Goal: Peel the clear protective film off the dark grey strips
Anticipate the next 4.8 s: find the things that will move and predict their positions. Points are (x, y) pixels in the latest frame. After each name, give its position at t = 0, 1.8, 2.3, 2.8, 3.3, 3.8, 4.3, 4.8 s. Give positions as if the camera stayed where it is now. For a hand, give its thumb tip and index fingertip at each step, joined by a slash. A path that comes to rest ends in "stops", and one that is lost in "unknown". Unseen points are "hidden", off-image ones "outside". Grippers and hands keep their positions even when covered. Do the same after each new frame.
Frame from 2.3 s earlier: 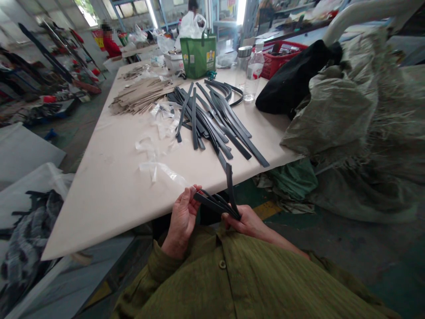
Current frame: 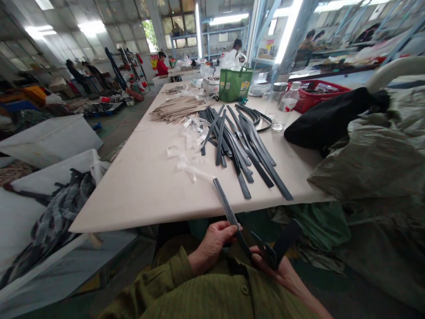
bunch of dark grey strips: (275, 252) (283, 253) (273, 252) (264, 260) (252, 271) (330, 254) (283, 184) (257, 178)
dark grey strip: (234, 222) (225, 217) (221, 213) (223, 210) (214, 201) (230, 232) (221, 274) (222, 273)
clear plastic film sleeve: (203, 175) (206, 186) (205, 186) (203, 181) (204, 185) (225, 223) (219, 273) (221, 272)
left hand: (238, 226)/(239, 226) (247, 243)/(246, 240) (249, 246)/(248, 243) (252, 249)/(251, 247) (235, 224)/(234, 214) (196, 169)/(199, 168) (221, 208)/(225, 203) (228, 217)/(231, 210)

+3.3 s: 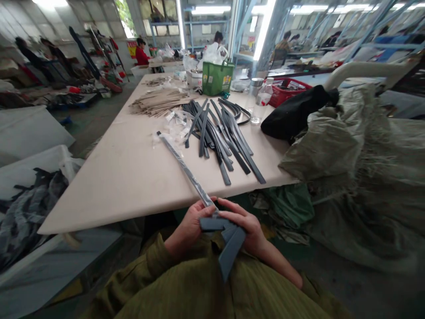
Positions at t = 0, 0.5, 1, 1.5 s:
bunch of dark grey strips: (230, 243) (290, 220) (256, 167) (234, 163)
dark grey strip: (198, 188) (212, 213) (203, 249) (203, 246)
clear plastic film sleeve: (188, 174) (207, 207) (201, 248) (202, 246)
left hand: (216, 206)/(217, 199) (180, 159)/(183, 158) (204, 193)/(208, 190) (210, 200)/(213, 195)
right hand: (226, 228)/(220, 215) (259, 237)/(252, 241) (238, 176)/(229, 179) (216, 170)/(209, 169)

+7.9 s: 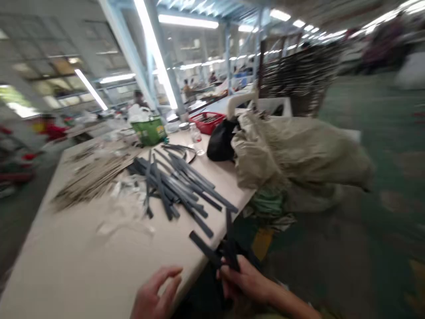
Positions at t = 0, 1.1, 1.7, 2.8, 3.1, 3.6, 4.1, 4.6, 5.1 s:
bunch of dark grey strips: (229, 253) (231, 247) (178, 249) (175, 251) (184, 238) (227, 268) (222, 269) (212, 263) (225, 271)
dark grey strip: (209, 253) (215, 244) (154, 261) (145, 265) (158, 242) (203, 267) (200, 264) (194, 264) (197, 274)
clear plastic film sleeve: (123, 227) (97, 246) (119, 281) (127, 261) (132, 268) (129, 270) (130, 268) (135, 257) (126, 269)
left hand: (168, 278)/(173, 271) (145, 235)/(148, 237) (171, 312)/(179, 299) (188, 285)/(189, 285) (185, 276)/(190, 279) (164, 251)/(165, 254) (167, 251)/(169, 251) (193, 265)/(200, 265) (211, 282)/(219, 280)
right hand: (220, 271)/(218, 283) (222, 257)/(220, 269) (167, 272)/(167, 280) (168, 266)/(166, 274) (174, 253)/(173, 258) (216, 277)/(217, 287) (213, 277)/(216, 288) (204, 279)/(210, 295) (220, 290)/(232, 309)

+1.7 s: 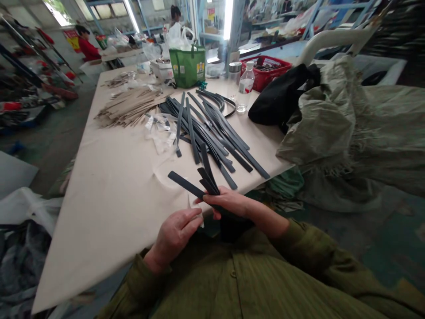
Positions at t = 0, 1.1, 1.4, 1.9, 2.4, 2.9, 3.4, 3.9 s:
bunch of dark grey strips: (211, 186) (208, 186) (218, 179) (252, 216) (244, 215) (236, 207) (246, 218) (249, 225)
dark grey strip: (189, 186) (181, 186) (195, 174) (228, 207) (226, 204) (220, 202) (219, 210) (216, 212)
clear plastic film sleeve: (169, 186) (177, 174) (181, 182) (176, 182) (179, 181) (182, 175) (170, 182) (178, 182)
left hand: (198, 224)/(204, 219) (214, 214)/(213, 214) (212, 207)/(213, 210) (198, 182)/(197, 185) (202, 183)/(201, 184) (222, 202)/(225, 205) (232, 219)/(237, 221) (242, 230)/(244, 230)
right hand: (201, 197)/(196, 204) (201, 194)/(197, 199) (209, 186)/(204, 191) (242, 218)/(236, 225) (236, 217)/(233, 225) (229, 215)/(227, 227) (240, 227)/(242, 243) (246, 233)/(250, 243)

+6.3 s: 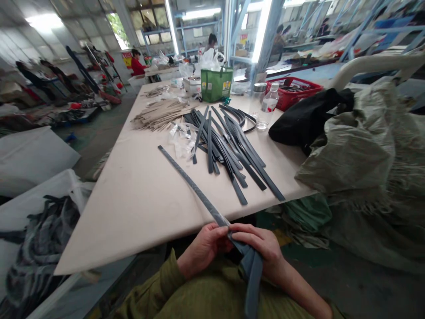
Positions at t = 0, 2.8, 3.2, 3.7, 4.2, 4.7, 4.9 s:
bunch of dark grey strips: (252, 270) hidden (221, 187) (221, 201) (218, 207) (216, 205) (216, 202)
dark grey strip: (206, 202) outside hidden hidden hidden hidden hidden
clear plastic film sleeve: (198, 192) outside hidden hidden hidden hidden hidden
left hand: (229, 230)/(233, 231) outside (36, 211)/(18, 207) (138, 178)/(134, 173) (135, 156)/(137, 156) (196, 156)/(192, 158) (194, 151)/(192, 156)

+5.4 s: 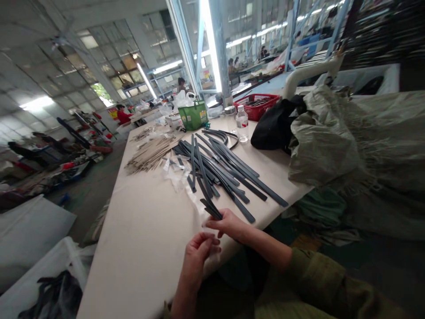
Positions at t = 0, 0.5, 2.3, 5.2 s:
bunch of dark grey strips: (214, 211) (211, 208) (249, 255) (328, 245)
dark grey strip: hidden hidden (221, 245) (209, 224)
clear plastic film sleeve: (197, 208) (198, 218) (191, 213) (203, 220)
left hand: (210, 236)/(211, 235) (217, 238)/(219, 242) (196, 224)/(197, 228) (252, 259)/(251, 246)
right hand: (203, 223)/(207, 226) (206, 217)/(208, 221) (254, 274)/(254, 283) (284, 263)/(272, 249)

